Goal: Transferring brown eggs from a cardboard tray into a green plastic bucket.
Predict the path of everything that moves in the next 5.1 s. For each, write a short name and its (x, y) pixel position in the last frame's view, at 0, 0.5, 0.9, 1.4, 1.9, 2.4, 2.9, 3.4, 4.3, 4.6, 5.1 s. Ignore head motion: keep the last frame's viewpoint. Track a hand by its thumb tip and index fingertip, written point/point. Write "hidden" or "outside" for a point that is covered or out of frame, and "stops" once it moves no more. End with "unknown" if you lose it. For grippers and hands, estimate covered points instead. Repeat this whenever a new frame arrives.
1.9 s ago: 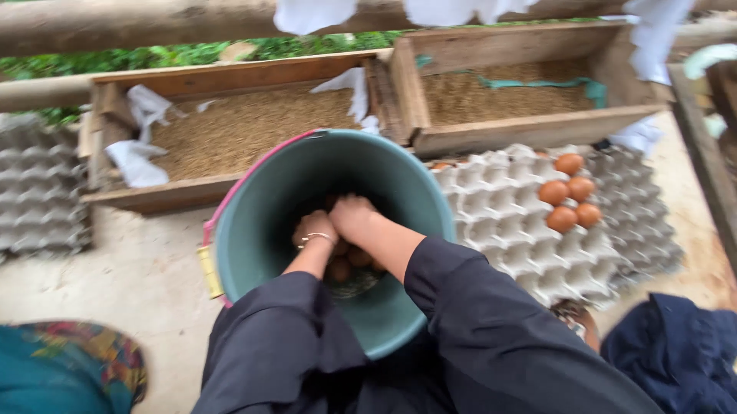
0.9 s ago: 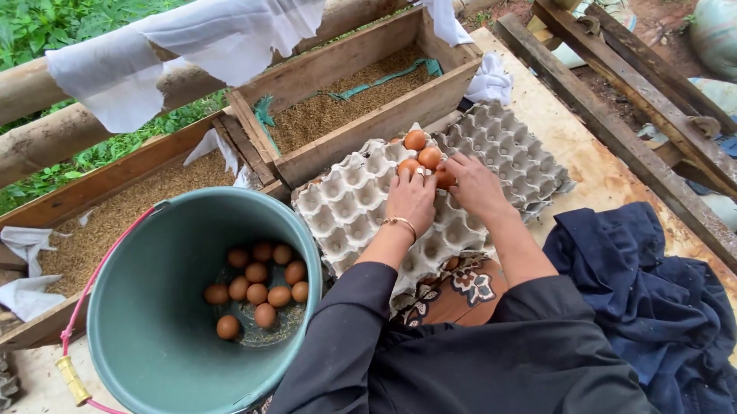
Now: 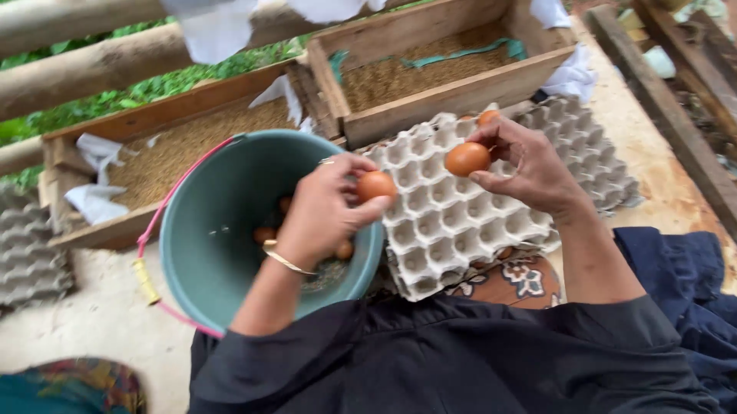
brown egg: (468, 159) (293, 196) (292, 198) (277, 190) hidden hidden hidden hidden hidden hidden hidden
brown egg: (479, 151) (479, 151) (479, 151) (479, 151) (474, 156) (479, 162) (428, 179) (308, 194) hidden hidden hidden
brown egg: (488, 118) (488, 118) (488, 118) (488, 118) (488, 118) (488, 118) (488, 118) (481, 130) (505, 115) (452, 137) (391, 216)
left hand: (386, 205)/(375, 171) (333, 229)/(311, 219) (312, 220)/(310, 220) (283, 186)/(277, 184) (275, 218)/(270, 223) (277, 225)/(278, 226) (376, 213)/(364, 166) (324, 209)/(309, 172) (289, 244)/(282, 239) (285, 246)/(280, 241) (284, 245)/(283, 246)
right hand: (466, 183)/(467, 143) (299, 213)/(292, 184) (297, 213)/(291, 188) (281, 206)/(280, 184) (469, 143)/(459, 127) (484, 171)/(472, 147) (425, 188)/(420, 158) (474, 138)/(477, 129) (494, 119)/(509, 113) (445, 142)/(455, 122) (378, 228)/(384, 194)

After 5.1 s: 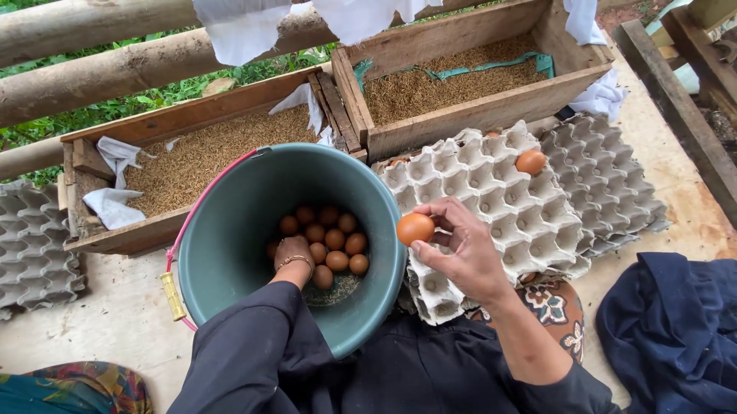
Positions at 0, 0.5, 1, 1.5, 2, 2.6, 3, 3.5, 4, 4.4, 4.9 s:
cardboard egg tray: (478, 216) (478, 216) (478, 216) (478, 216) (478, 216) (478, 216) (478, 216) (478, 216) (478, 216) (478, 216) (456, 222)
brown egg: (415, 229) (394, 250) (386, 248) (302, 250) hidden hidden hidden hidden hidden hidden hidden
brown egg: (530, 162) (530, 162) (530, 162) (527, 160) (529, 152) (435, 193) (329, 247) hidden hidden hidden hidden
left hand: (300, 252)/(299, 252) (311, 250)/(303, 249) (386, 282)/(389, 224) (318, 271)/(317, 235) (343, 273)/(346, 269) (350, 249)/(349, 240) (349, 265)/(334, 243) (310, 274)/(310, 277) (309, 276)/(313, 276) (421, 304)/(422, 268) (428, 294)/(408, 274)
right hand: (408, 245)/(414, 210) (388, 272)/(391, 235) (381, 266)/(393, 235) (524, 153)/(546, 136) (517, 160)/(536, 146) (427, 213)/(440, 176) (336, 269)/(319, 234) (413, 281)/(406, 264) (456, 269)/(448, 257) (515, 241)/(513, 222) (554, 218)/(554, 211)

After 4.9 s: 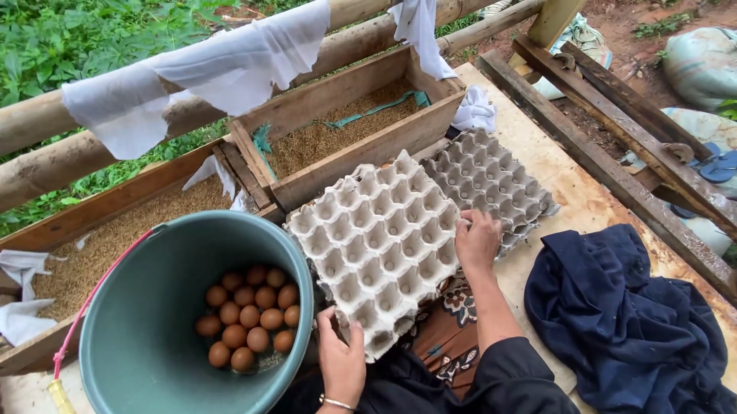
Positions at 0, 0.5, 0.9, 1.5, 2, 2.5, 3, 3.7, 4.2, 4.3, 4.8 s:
cardboard egg tray: (378, 247) (408, 258) (474, 178) (498, 187) (482, 183) stops
brown egg: hidden hidden hidden (426, 294) (426, 294) (418, 285) (397, 286) hidden hidden hidden hidden
brown egg: hidden hidden hidden (446, 279) (446, 279) hidden hidden (445, 269) (384, 270) (356, 281) (267, 296)
left hand: (359, 325)/(338, 309) (382, 340)/(360, 286) (477, 254)/(444, 203) (513, 259)/(495, 230) (365, 271)/(370, 250) (382, 315)/(384, 293) (400, 305)/(385, 267) (276, 333)/(275, 335) (285, 329)/(283, 329) (280, 326)/(278, 327) (260, 327)/(252, 284)
right hand: (461, 222)/(459, 216) (519, 238)/(531, 225) (525, 203)/(569, 189) (526, 210)/(550, 193) (445, 244)/(441, 234) (412, 302)/(420, 278) (411, 283)/(413, 261) (430, 278)/(439, 255) (362, 289)/(364, 260) (335, 300)/(338, 267) (239, 317)/(251, 284)

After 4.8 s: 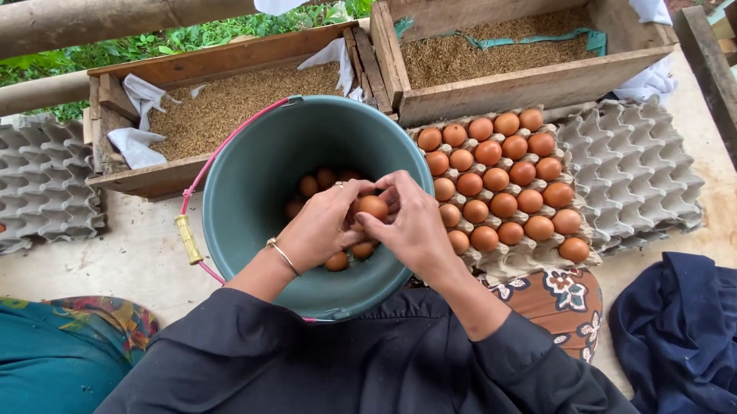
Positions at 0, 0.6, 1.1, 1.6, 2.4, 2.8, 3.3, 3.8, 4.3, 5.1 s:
brown egg: (573, 250) (576, 250) (577, 250) (574, 247) (529, 243) (421, 218) (333, 191) (329, 191) hidden hidden
brown egg: (457, 241) (457, 241) (457, 241) (457, 241) (474, 253) (326, 184) hidden hidden hidden hidden
left hand: (367, 236)/(372, 192) (296, 232)/(297, 215) (295, 213)/(295, 208) (331, 175)/(319, 158) (481, 269)/(482, 242) (337, 205)/(326, 173) (298, 187)/(297, 185) (300, 181)/(297, 176) (327, 203)/(324, 176) (305, 208)/(302, 202)
right hand: (360, 219)/(378, 191) (562, 225)/(571, 209) (558, 251)/(582, 227) (556, 251)/(582, 238) (523, 246)/(535, 229) (413, 237)/(421, 197) (337, 200)/(337, 183) (334, 201)/(332, 180) (326, 179)/(335, 164) (348, 177)/(343, 165)

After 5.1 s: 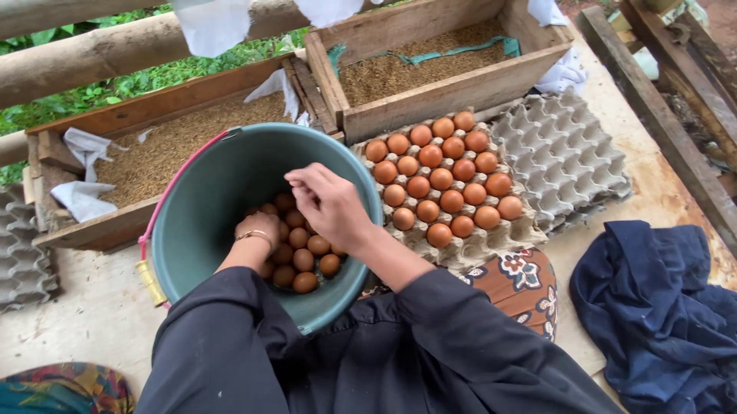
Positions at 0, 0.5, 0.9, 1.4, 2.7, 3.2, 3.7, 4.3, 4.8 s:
brown egg: (439, 235) (439, 235) (443, 232) (471, 246) hidden hidden hidden hidden hidden
left hand: (271, 228)/(268, 223) (343, 195)/(341, 177) (445, 251)/(451, 220) (471, 257)/(468, 234) (261, 199)/(267, 202) (260, 192)/(262, 203) (275, 165)/(272, 149) (480, 232)/(491, 216) (487, 218)/(488, 215)
right hand: (300, 189)/(293, 180) (487, 233)/(486, 217) (473, 240)/(472, 214) (473, 243)/(464, 218) (290, 199)/(292, 195) (285, 192)/(289, 197) (358, 196)/(350, 188) (515, 230)/(520, 210) (496, 219)/(518, 200)

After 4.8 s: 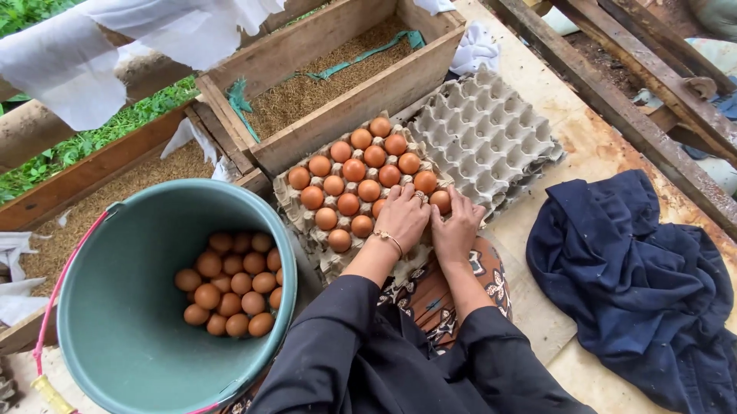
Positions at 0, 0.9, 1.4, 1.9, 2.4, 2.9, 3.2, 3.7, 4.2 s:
brown egg: (419, 198) (359, 244) hidden hidden hidden hidden hidden hidden hidden
brown egg: (440, 201) (442, 196) (216, 249) hidden hidden hidden hidden hidden hidden
brown egg: (339, 240) (339, 240) (339, 240) (339, 240) (339, 240) (339, 240) (338, 235) (336, 226) hidden
left hand: (422, 210)/(423, 207) (361, 272)/(343, 227) (246, 293)/(234, 279) (244, 285)/(243, 281) (221, 271)/(226, 269) (215, 269)/(213, 271) (206, 244)/(191, 237) (344, 235)/(339, 220) (352, 228)/(341, 222)
right hand: (432, 209)/(447, 186) (432, 200)/(446, 183) (207, 268)/(210, 240) (238, 258)/(244, 254) (232, 256)/(233, 259) (229, 266)/(230, 260) (212, 245)/(191, 229) (367, 233)/(352, 210) (374, 236)/(367, 214)

